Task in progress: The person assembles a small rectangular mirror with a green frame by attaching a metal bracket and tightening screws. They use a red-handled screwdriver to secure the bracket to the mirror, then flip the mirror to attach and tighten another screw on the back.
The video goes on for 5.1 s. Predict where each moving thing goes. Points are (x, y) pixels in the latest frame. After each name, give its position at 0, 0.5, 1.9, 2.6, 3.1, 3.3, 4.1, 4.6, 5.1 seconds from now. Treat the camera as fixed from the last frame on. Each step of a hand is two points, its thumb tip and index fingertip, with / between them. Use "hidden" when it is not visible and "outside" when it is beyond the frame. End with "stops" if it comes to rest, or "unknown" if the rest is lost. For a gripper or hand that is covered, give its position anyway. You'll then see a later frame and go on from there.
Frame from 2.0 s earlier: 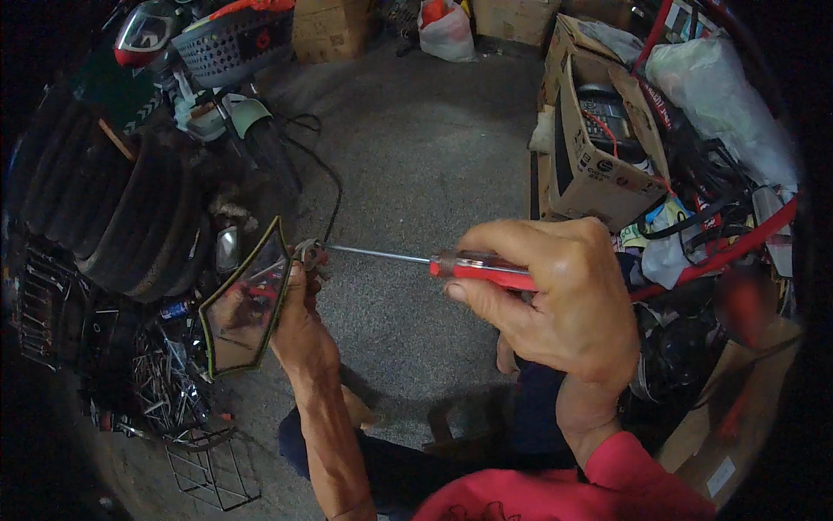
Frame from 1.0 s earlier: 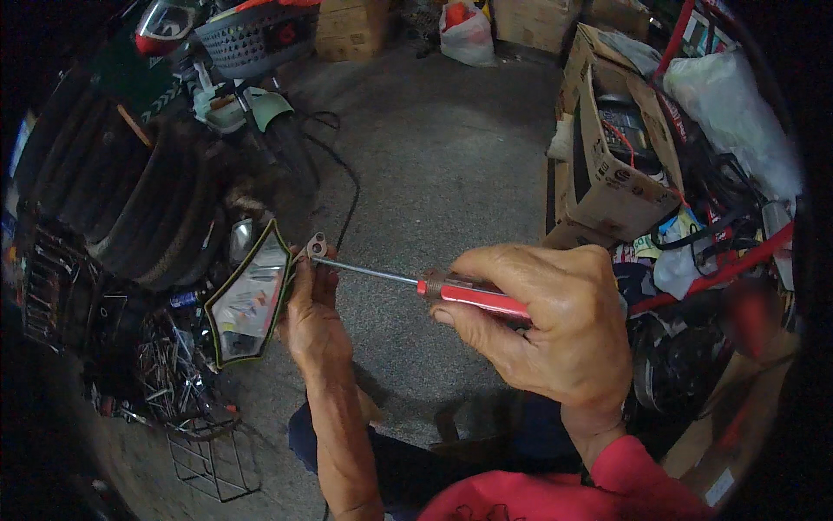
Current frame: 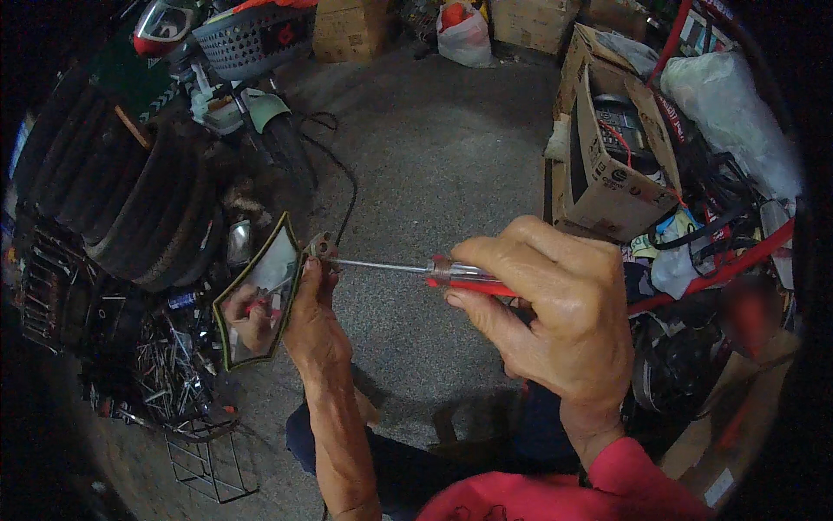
green-framed mirror with metal bracket: (259, 298) (248, 307) (408, 334) (500, 411) (514, 371) (512, 361) (527, 351) (453, 349) (405, 394)
red-handled screwdriver: (440, 272) (425, 295) (541, 331) (534, 394) (555, 336) (544, 329) (565, 299) (431, 361) (536, 294)
left hand: (306, 265)/(300, 251) (294, 269)/(292, 254) (422, 321)/(409, 294) (469, 391)/(454, 368) (468, 377)/(453, 335) (456, 362)/(460, 332) (451, 355)/(455, 335) (427, 365)/(457, 348) (370, 370)/(433, 364)
right hand: (470, 302)/(467, 264) (454, 327)/(455, 287) (526, 367)/(517, 362) (512, 463)/(525, 418) (553, 417)/(564, 369) (556, 398)/(565, 355) (565, 388)/(576, 337) (475, 406)/(485, 376) (515, 333)/(519, 330)

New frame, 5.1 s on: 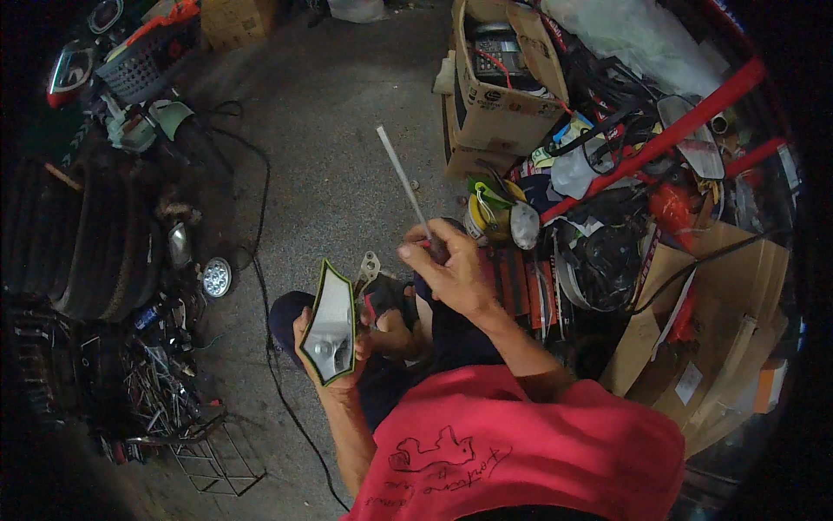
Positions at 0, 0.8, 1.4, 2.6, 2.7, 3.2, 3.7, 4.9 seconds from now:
green-framed mirror with metal bracket: (331, 326) (374, 351) (327, 343) (340, 346) (343, 346) (347, 347) (351, 350) (341, 360)
red-handled screwdriver: (419, 215) (393, 249) (427, 267) (413, 293) (415, 293) (421, 297) (441, 281) (413, 297)
left hand: (297, 311)/(348, 295) (343, 308)/(383, 302) (281, 315)/(317, 286) (290, 316)/(322, 286) (294, 317)/(325, 285) (298, 319)/(324, 287) (299, 313)/(337, 287) (298, 316)/(360, 299)
right hand: (405, 252)/(413, 250) (392, 277)/(394, 280) (458, 295)/(450, 267) (453, 313)/(437, 289) (454, 313)/(438, 289) (455, 319)/(444, 291) (474, 298)/(493, 249) (377, 304)/(383, 295)

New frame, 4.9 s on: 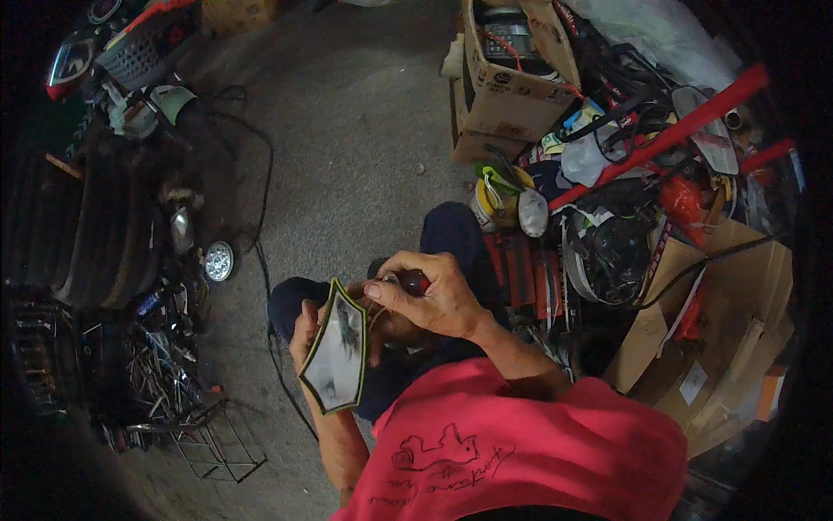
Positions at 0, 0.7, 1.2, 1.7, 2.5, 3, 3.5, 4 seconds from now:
green-framed mirror with metal bracket: (337, 349) (357, 289) (335, 287) (321, 272) (307, 285) (278, 293) (322, 306) (367, 316)
red-handled screwdriver: (413, 284) (425, 259) (409, 254) (408, 265) (392, 255) (397, 256) (384, 267) (387, 278)
left hand: (293, 304)/(357, 286) (372, 318)/(318, 289) (350, 301)/(298, 282) (338, 290)/(277, 266) (360, 263)/(354, 246) (334, 274)/(332, 265) (341, 275)/(333, 256) (354, 260)/(342, 244)
right hand: (374, 291)/(381, 282) (396, 259)/(405, 266) (374, 255)/(381, 254) (376, 255)/(382, 263) (363, 232)/(360, 256) (365, 263)/(359, 246) (358, 275)/(352, 266) (357, 282)/(354, 270)

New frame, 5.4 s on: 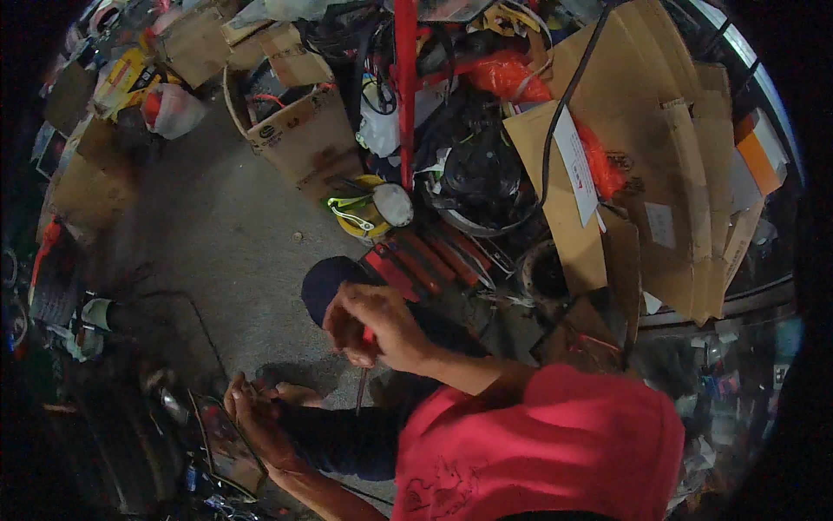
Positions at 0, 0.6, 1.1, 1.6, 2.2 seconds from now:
green-framed mirror with metal bracket: (228, 447) (167, 340) (152, 357) (165, 343) (220, 329)
red-handled screwdriver: (364, 362) (225, 303) (119, 233) (215, 190) hidden
left hand: (230, 391)/(235, 373) (194, 318)/(206, 308) (166, 318)/(176, 303) (206, 314)/(219, 317) (260, 346)/(265, 342)
right hand: (350, 280)/(337, 329) (182, 269)/(199, 306) (118, 117)/(113, 176) (182, 204)/(200, 195) (234, 343)/(189, 294)

